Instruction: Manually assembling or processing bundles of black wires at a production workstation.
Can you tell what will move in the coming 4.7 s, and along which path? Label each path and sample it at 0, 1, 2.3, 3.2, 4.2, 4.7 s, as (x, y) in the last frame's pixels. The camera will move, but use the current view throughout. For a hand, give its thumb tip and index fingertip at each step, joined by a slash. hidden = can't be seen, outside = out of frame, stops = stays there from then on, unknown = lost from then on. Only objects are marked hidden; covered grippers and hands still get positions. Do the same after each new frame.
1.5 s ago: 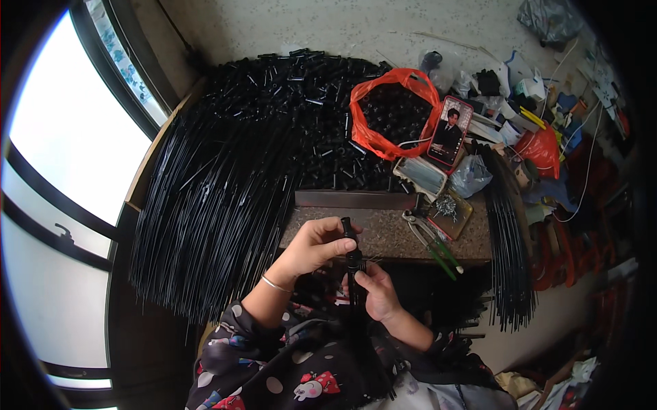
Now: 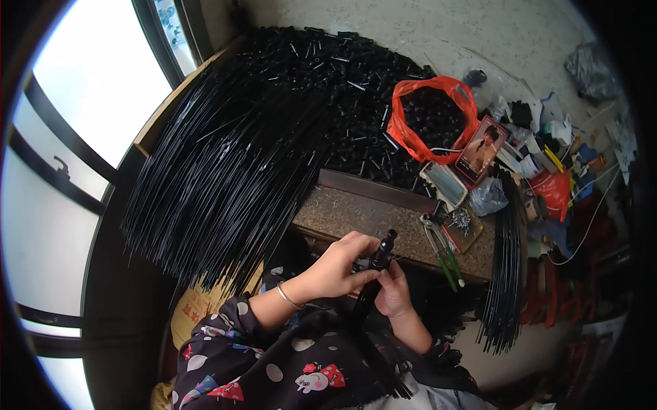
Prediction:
black umbrella rib bundle with hub: (368, 295) (362, 317) (366, 258) (362, 254) (359, 252) (365, 234)
left hand: (378, 281)/(378, 249) (361, 309)/(360, 301) (369, 261)/(374, 244) (376, 260)/(377, 245) (373, 256)/(372, 243) (374, 249)/(377, 236)
right hand: (380, 271)/(374, 262) (365, 313)/(356, 300) (364, 267)/(376, 259) (371, 254)/(379, 251) (367, 252)/(380, 247) (377, 249)/(388, 245)

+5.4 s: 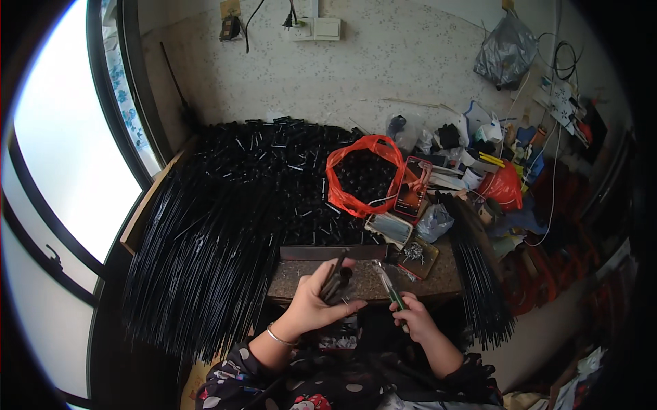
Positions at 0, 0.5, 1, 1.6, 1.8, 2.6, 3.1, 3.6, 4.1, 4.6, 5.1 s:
black umbrella rib bundle with hub: (334, 287) (307, 269) (322, 273) (310, 273) (317, 272) (317, 272) (306, 287) (293, 280) (294, 277) (276, 272) (304, 275)
green-handled pincers: (390, 288) (381, 295) (365, 334) (370, 304) (363, 325) (354, 323) (355, 323) (373, 292) (368, 315) (346, 308) (356, 311)
left hand: (360, 304)/(349, 265) (347, 298)/(314, 237) (354, 317)/(335, 250) (342, 314)/(327, 263) (344, 318)/(335, 265) (349, 303)/(336, 275) (345, 294)/(329, 272) (322, 301)/(309, 283) (305, 294)/(309, 278) (304, 280)/(297, 269) (339, 311)/(322, 261)
right hand: (393, 317)/(394, 309) (407, 325)/(412, 317) (375, 354)/(365, 341) (377, 320)/(380, 291) (371, 358)/(360, 353) (350, 355)/(345, 353) (349, 342)/(353, 335) (390, 330)/(389, 314) (395, 331)/(387, 327) (375, 326)/(373, 303) (373, 332)/(371, 315)

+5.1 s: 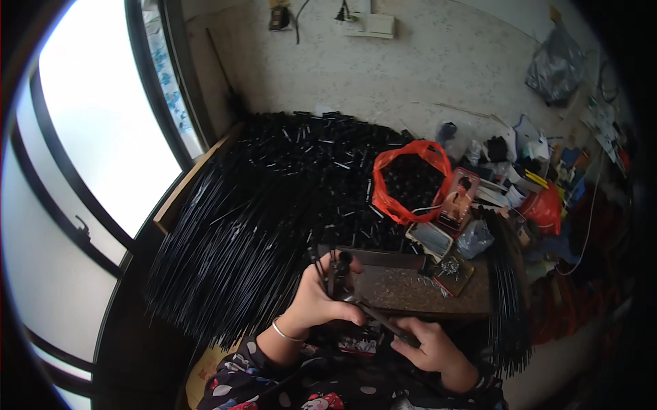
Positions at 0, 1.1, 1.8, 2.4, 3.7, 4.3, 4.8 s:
black umbrella rib bundle with hub: (338, 281) (361, 277) (353, 282) (374, 288) (320, 270) (356, 288) (345, 284)
green-handled pincers: (382, 320) (382, 328) (442, 266) (462, 236) (408, 290) (395, 330) (394, 325)
left hand: (367, 322)/(358, 269) (391, 298)/(371, 279) (388, 300)/(375, 273) (399, 307)/(396, 274) (357, 293)/(348, 251) (387, 305)/(373, 289) (387, 300)/(370, 283)
right hand: (395, 343)/(397, 327) (373, 360)/(367, 355) (447, 268)/(450, 263) (427, 264)/(433, 264) (398, 326)/(393, 325) (402, 354)/(385, 346) (388, 346)/(386, 319)

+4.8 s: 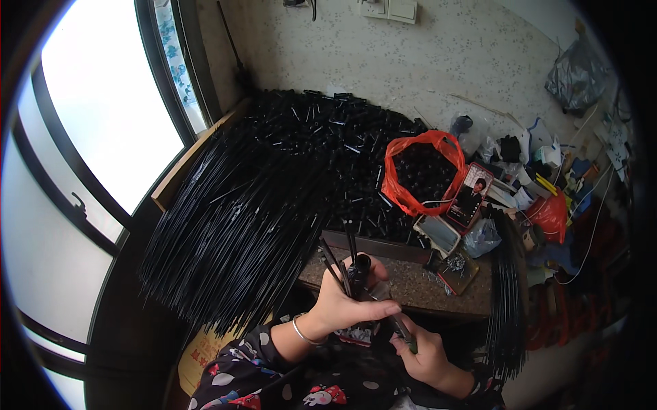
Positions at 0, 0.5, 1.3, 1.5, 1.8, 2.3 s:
black umbrella rib bundle with hub: (354, 279) (354, 279) (400, 308) (447, 321) (427, 310) (424, 299)
green-handled pincers: (400, 326) (417, 289) (430, 284) stops
left hand: (398, 300)/(381, 280) (381, 294)/(379, 268) (297, 279)/(315, 286) (355, 311)/(370, 316) (369, 322)/(353, 320) (425, 312)/(411, 302)
right hand: (391, 345)/(392, 317) (415, 310)/(419, 301) (529, 318)/(524, 268) (553, 312)/(537, 292) (449, 308)/(442, 298) (437, 294)/(426, 286)

